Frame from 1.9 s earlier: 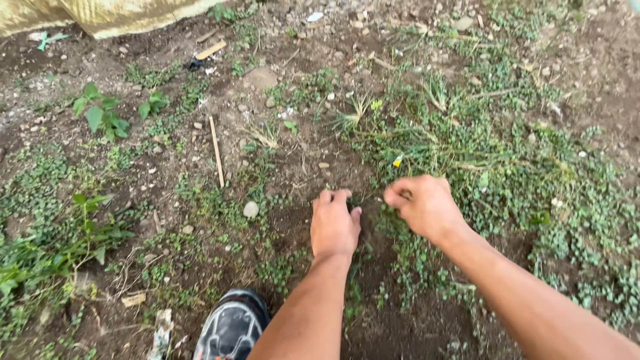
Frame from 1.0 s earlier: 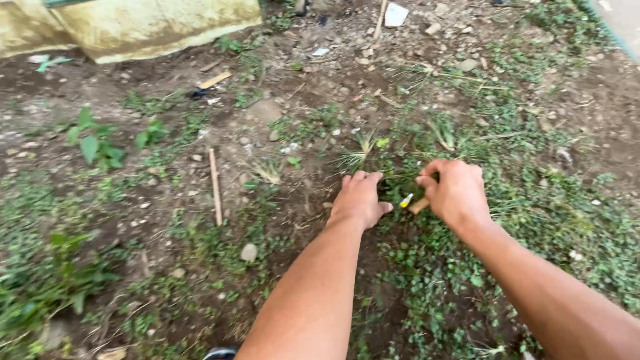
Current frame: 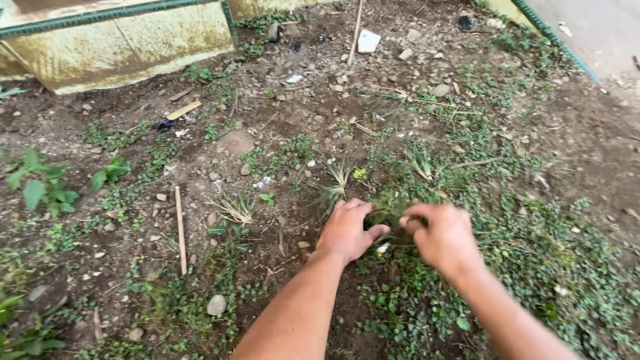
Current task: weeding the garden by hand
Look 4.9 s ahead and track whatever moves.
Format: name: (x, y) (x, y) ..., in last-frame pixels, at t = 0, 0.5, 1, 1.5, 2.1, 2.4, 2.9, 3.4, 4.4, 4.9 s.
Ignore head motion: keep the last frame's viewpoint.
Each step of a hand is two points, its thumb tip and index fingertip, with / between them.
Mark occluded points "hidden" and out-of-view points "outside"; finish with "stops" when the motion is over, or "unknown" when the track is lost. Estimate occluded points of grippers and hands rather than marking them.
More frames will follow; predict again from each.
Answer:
spiky grass tuft: (337, 185) (337, 185) (337, 185) (337, 185) (309, 152) (336, 214) (336, 214) (336, 214) (336, 214) hidden
brown wood piece: (372, 242) (380, 263) (380, 263) (380, 263) (380, 263) (380, 263) (380, 263) (380, 263) hidden hidden
left hand: (387, 235)/(374, 212) (382, 225)/(380, 220) (345, 230)/(345, 191) (338, 221)/(328, 185) (348, 191)/(358, 193) (353, 201)/(361, 181) (337, 213)/(345, 182) (360, 208)/(356, 201) (291, 162)/(289, 138) (257, 129)/(251, 109)
right hand: (412, 220)/(407, 214) (373, 197)/(382, 175) (359, 223)/(354, 214) (361, 221)/(366, 187) (344, 178)/(348, 170) (369, 192)/(371, 173) (353, 207)/(358, 208) (357, 197)/(349, 167) (295, 113)/(302, 106) (289, 125)/(287, 99)

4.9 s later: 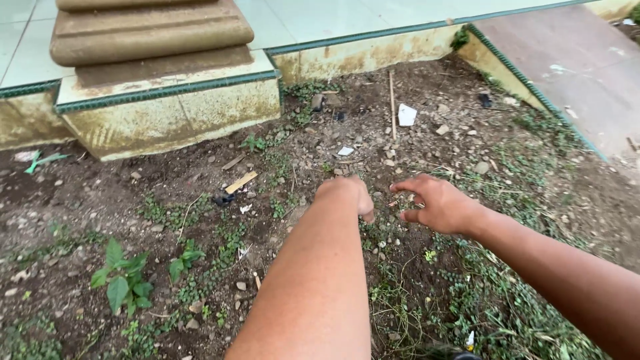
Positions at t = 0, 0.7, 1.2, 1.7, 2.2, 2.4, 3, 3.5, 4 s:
small grass tuft: hidden (415, 162) (415, 162) (468, 195) (455, 232) (455, 232) (455, 232) (455, 232) hidden
left hand: (371, 224)/(350, 195) (437, 220)/(422, 196) (404, 209)/(392, 183) (457, 186)/(456, 186) (472, 180)/(457, 161) (481, 173)/(465, 156) (525, 164)/(508, 146) (543, 170)/(537, 148) (500, 149)/(485, 140)
right hand: (400, 221)/(392, 191) (447, 225)/(443, 202) (460, 194)/(458, 177) (462, 199)/(461, 179) (492, 179)/(501, 154) (503, 178)/(502, 167) (538, 168)/(544, 155) (547, 166)/(542, 164) (511, 140)/(511, 129)

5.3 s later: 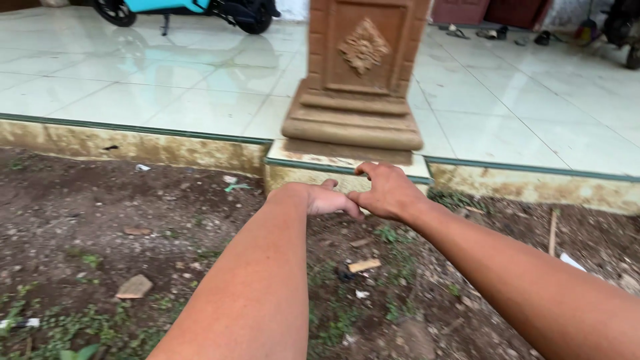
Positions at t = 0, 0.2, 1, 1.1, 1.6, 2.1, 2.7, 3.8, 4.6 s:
small leafy seedling: (388, 235) (388, 235) (388, 235) (388, 235) (388, 235) (388, 235) (388, 235) (392, 229) (400, 216)
left hand: (360, 222)/(334, 179) (316, 215)/(296, 173) (245, 231)/(229, 208) (253, 236)/(236, 214) (306, 234)/(294, 216) (335, 259)/(322, 233) (362, 271)/(344, 246) (385, 256)/(368, 240) (389, 245)/(381, 238)
right hand: (351, 198)/(361, 172) (316, 190)/(327, 165) (265, 221)/(270, 197) (263, 226)/(267, 203) (311, 235)/(317, 212) (349, 262)/(354, 240) (379, 255)/(384, 233) (390, 250)/(395, 228) (412, 246)/(410, 225)

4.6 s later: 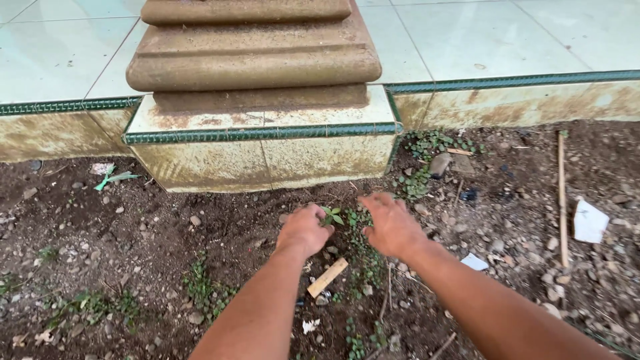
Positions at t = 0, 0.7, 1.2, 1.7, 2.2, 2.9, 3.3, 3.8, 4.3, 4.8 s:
small leafy seedling: (332, 215) (333, 193) (357, 235) (357, 235) (370, 214) (372, 223) (372, 223) (372, 223) hidden hidden
left hand: (333, 234)/(324, 222) (332, 227)/(331, 196) (338, 234)/(338, 236) (360, 275)/(355, 259) (368, 245)/(357, 231) (356, 199)/(336, 189) (350, 206)/(332, 199) (380, 190)/(377, 166) (365, 214)/(364, 219) (369, 200)/(372, 176)
right hand: (366, 232)/(362, 198) (356, 217)/(351, 218) (366, 256)/(362, 233) (376, 247)/(374, 218) (399, 273)/(396, 273) (382, 194)/(383, 162) (388, 199)/(386, 198) (397, 186)/(394, 187) (391, 191)/(400, 167) (392, 191)/(390, 193)

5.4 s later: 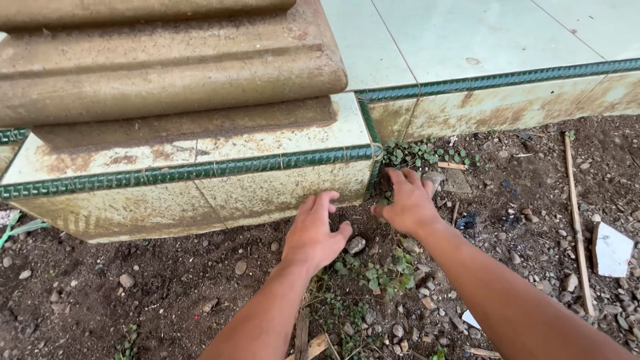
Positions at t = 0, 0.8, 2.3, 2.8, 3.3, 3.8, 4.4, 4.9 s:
left hand: (348, 228)/(334, 197) (384, 213)/(371, 201) (383, 204)/(372, 219) (362, 215)/(353, 232) (365, 257)/(352, 264) (353, 313)/(343, 285) (193, 344)/(193, 335) outside
right hand: (375, 212)/(392, 170) (411, 174)/(431, 167) (396, 184)/(405, 154) (413, 171)/(412, 174) (402, 227)/(409, 235) (387, 301)/(389, 261) (272, 351)/(265, 302) outside

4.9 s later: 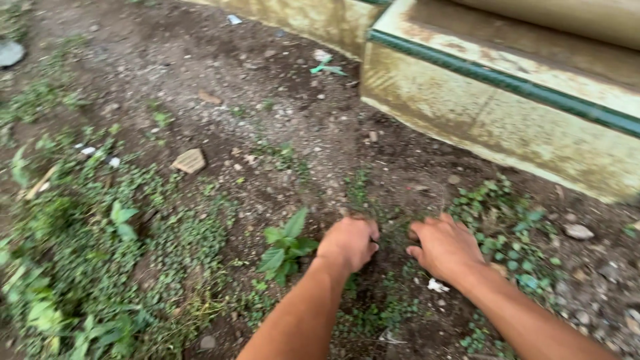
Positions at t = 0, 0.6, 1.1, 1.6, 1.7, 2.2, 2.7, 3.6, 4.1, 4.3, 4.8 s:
large broad-leaved weed: (286, 247) (294, 261) (298, 237) (301, 252) (313, 260) (324, 247) (291, 226) (326, 225) (333, 213) (335, 212) (310, 160)
left hand: (373, 247)/(370, 231) (325, 232)/(311, 197) (309, 182)/(296, 187) (292, 272)/(293, 253) (298, 264)/(301, 257) (303, 250)/(321, 250) (280, 241)/(287, 240) (299, 258)/(302, 251) (305, 246)/(307, 244) (310, 241)/(317, 243) (250, 210)/(247, 208)
right hand: (411, 253)/(416, 236) (365, 255)/(365, 218) (383, 217)/(380, 222) (295, 173)/(279, 134) (303, 195)/(278, 160) (348, 261)/(345, 249) (284, 265)/(301, 254) (312, 243)/(315, 241) (319, 228)/(339, 225) (322, 218)/(325, 225) (290, 189)/(311, 188)

